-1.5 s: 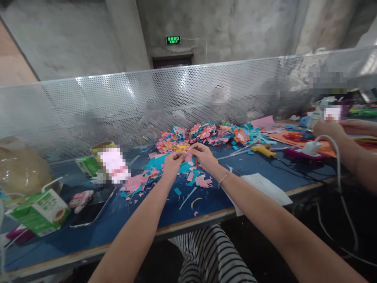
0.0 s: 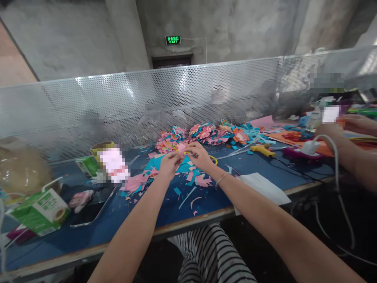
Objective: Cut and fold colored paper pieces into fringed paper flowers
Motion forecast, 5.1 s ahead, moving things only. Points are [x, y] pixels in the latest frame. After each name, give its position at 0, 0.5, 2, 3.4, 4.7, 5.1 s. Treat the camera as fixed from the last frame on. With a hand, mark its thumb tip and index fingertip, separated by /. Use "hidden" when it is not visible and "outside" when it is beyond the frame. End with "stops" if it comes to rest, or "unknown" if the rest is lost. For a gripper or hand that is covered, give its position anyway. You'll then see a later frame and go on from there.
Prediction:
small pink paper piece: [181, 149] [187, 152] [188, 154] [187, 153] stops

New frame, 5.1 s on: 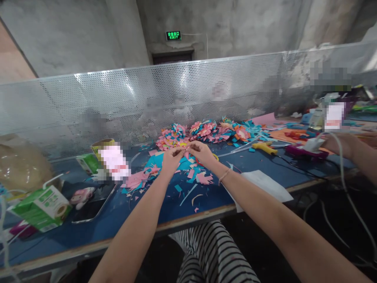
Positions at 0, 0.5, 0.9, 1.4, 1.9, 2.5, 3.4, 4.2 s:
right hand: [187, 150]/[187, 147] [188, 149]/[189, 150] [186, 152]/[189, 152] [186, 153]/[188, 153] [185, 154]/[189, 155] [186, 153]/[187, 154] [187, 151]/[191, 156] [186, 154]/[187, 156]

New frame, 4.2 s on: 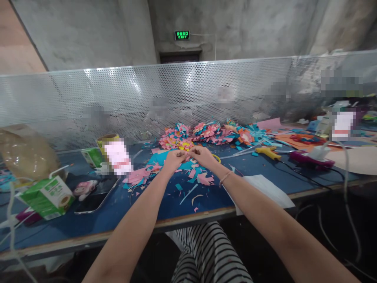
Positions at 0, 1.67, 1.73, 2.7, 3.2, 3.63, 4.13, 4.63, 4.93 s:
small pink paper piece: [188, 155] [178, 153] [178, 153] [175, 151] [177, 150] [177, 151] [176, 150] [179, 149] [183, 151]
scissors with red and yellow handles: [217, 159] [201, 155] [202, 154] [193, 154] [194, 155] [194, 155] [192, 155] [202, 155] [206, 161]
left hand: [191, 155]/[189, 156] [182, 148]/[180, 150] [181, 148]/[179, 149] [179, 146]/[177, 148] [179, 147]/[177, 148] [178, 147]/[177, 148] [178, 146]/[176, 148] [182, 151]/[179, 147] [185, 154]/[183, 151]
right hand: [188, 153]/[189, 155] [201, 160]/[206, 157] [201, 158]/[207, 155] [191, 159]/[194, 159] [192, 159]/[194, 160] [191, 160]/[194, 160] [188, 158]/[195, 159] [204, 156]/[204, 153] [195, 149]/[192, 146]

